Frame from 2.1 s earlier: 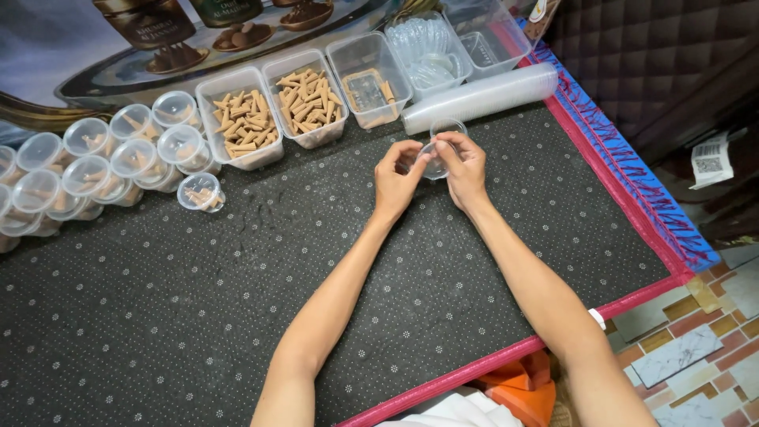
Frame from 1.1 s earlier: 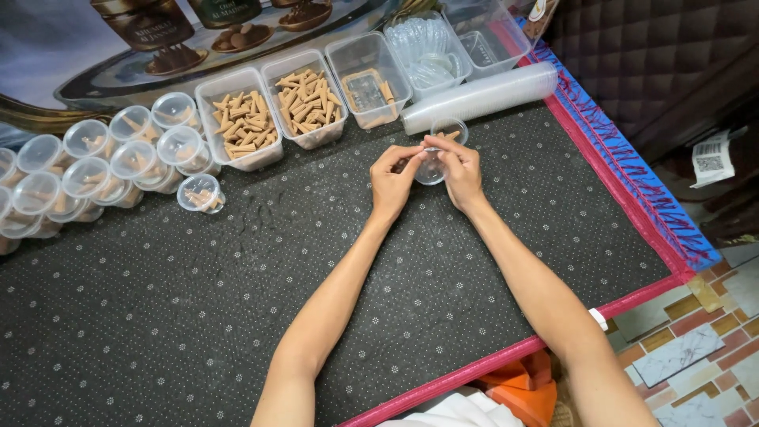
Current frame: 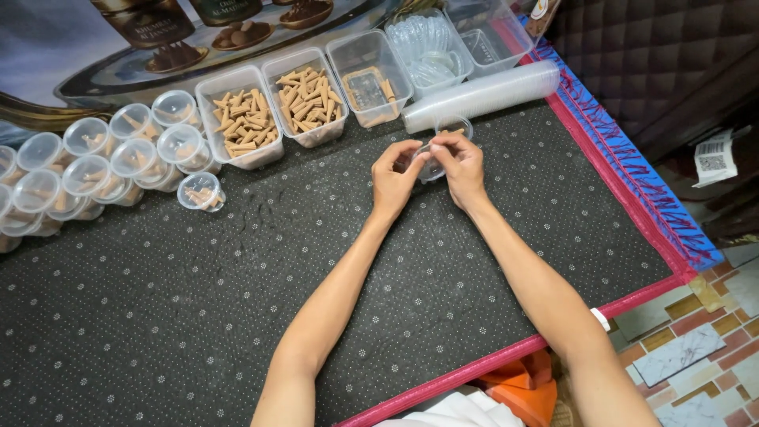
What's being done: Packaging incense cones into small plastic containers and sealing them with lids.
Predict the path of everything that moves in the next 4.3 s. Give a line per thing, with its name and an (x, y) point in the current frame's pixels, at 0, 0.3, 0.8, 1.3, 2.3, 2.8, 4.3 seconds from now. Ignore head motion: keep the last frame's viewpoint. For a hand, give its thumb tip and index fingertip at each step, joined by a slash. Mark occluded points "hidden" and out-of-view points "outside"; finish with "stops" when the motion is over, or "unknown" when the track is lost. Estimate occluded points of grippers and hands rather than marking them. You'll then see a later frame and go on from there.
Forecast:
clear round plastic lid: (429, 164) (431, 166) (430, 163) (428, 162) (432, 166) (435, 161) (477, 140)
right hand: (433, 145)/(432, 137) (434, 150)/(425, 138) (433, 145)/(433, 136) (432, 145)/(431, 137) (438, 146)/(429, 137) (438, 142)/(436, 134) (492, 120)/(492, 117)

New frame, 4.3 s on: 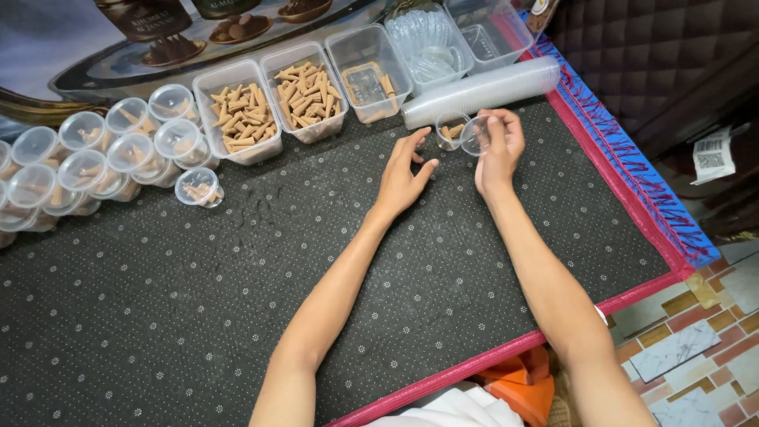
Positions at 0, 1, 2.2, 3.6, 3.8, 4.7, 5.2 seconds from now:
clear round plastic lid: (477, 136) (469, 134) (419, 131) (413, 134) (415, 136) (419, 142) (419, 141)
small plastic cup with incense cones: (452, 130) (432, 142) (418, 142) (412, 142) (413, 144) (417, 148) (418, 148)
left hand: (434, 163)/(427, 130) (436, 165)/(429, 136) (418, 145)/(400, 118) (401, 133)/(398, 120) (401, 135)/(401, 122) (406, 134)/(407, 126) (411, 139)/(401, 123)
right hand: (492, 116)/(492, 113) (489, 120)/(491, 115) (431, 142)/(428, 119) (425, 144)/(426, 119) (419, 151)/(425, 119) stops

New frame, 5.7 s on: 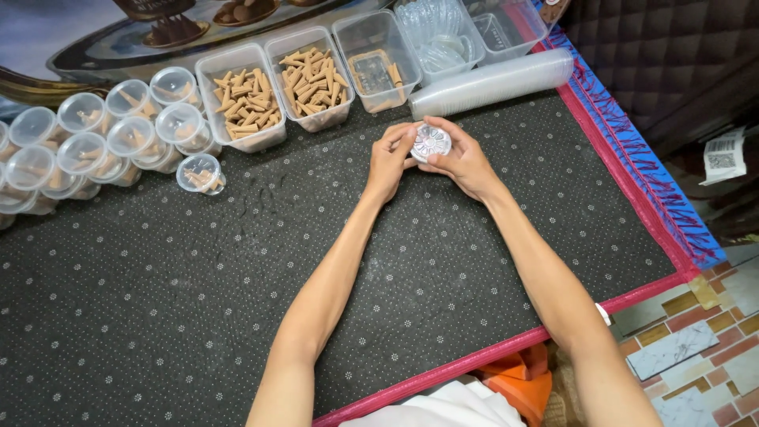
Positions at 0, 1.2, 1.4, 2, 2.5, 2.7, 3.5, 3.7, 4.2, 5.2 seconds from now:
left hand: (417, 129)/(421, 123) (417, 129)/(410, 115) (416, 127)/(415, 118) (416, 129)/(414, 117) (420, 134)/(426, 126) (425, 142)/(415, 115) (425, 135)/(423, 121) (414, 130)/(405, 119) (419, 132)/(424, 127) (430, 141)/(421, 115)
right hand: (422, 158)/(428, 118) (427, 146)/(433, 109) (424, 152)/(431, 111) (425, 151)/(429, 115) (417, 171)/(426, 115) (416, 163)/(428, 110) (414, 167)/(424, 117) (418, 155)/(429, 113) (416, 174)/(424, 120) (416, 162)/(430, 117)

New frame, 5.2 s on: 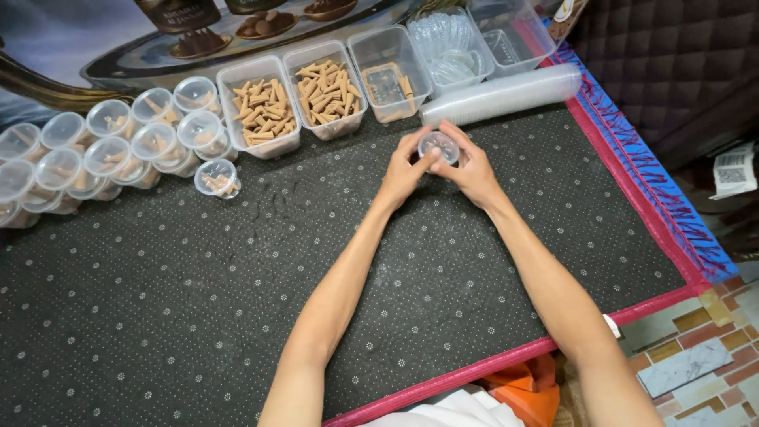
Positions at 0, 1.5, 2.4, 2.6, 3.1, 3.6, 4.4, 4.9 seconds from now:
clear round plastic lid: (438, 148) (421, 166) (159, 195) (157, 192) (162, 187) (164, 190) stops
small plastic cup with incense cones: (436, 154) (420, 172) (168, 199) (166, 196) (169, 192) (172, 194) stops
left hand: (440, 150)/(431, 125) (413, 143)/(417, 148) (150, 195)/(135, 186) (151, 194)/(130, 185) (164, 193)/(139, 185) (167, 195)/(140, 187) (293, 166)/(290, 175) (437, 120)/(426, 102)
right hand: (425, 170)/(440, 127) (411, 191)/(418, 147) (168, 228)/(182, 187) (165, 224)/(178, 183) (166, 221)/(175, 186) (168, 219)/(177, 187) (305, 200)/(296, 201) (456, 116)/(447, 130)

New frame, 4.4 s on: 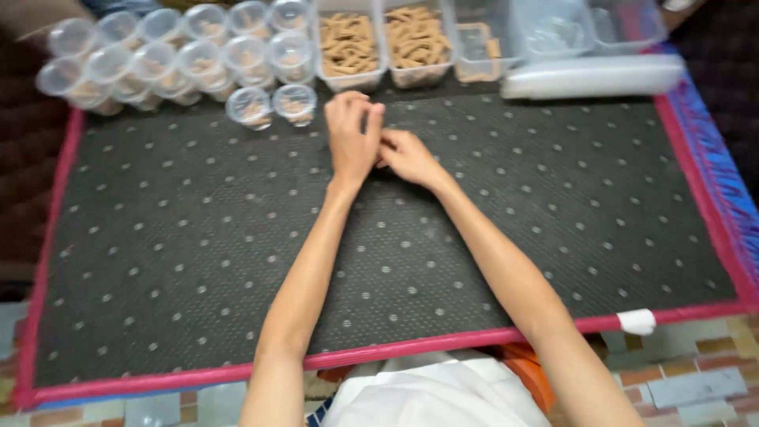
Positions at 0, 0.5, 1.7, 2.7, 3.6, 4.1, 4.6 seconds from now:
empty small clear plastic cup: hidden hidden (515, 84) (467, 94) (461, 93) stops
left hand: (379, 105)/(374, 114) (526, 90)/(519, 68) (511, 100)/(512, 73) (455, 115)/(457, 76) (462, 112)/(457, 77) stops
right hand: (374, 146)/(365, 146) (545, 90)/(531, 103) (550, 91)/(550, 72) (536, 59)/(526, 53) (459, 47)/(472, 75) (463, 44)/(469, 71) (467, 50)/(470, 72)

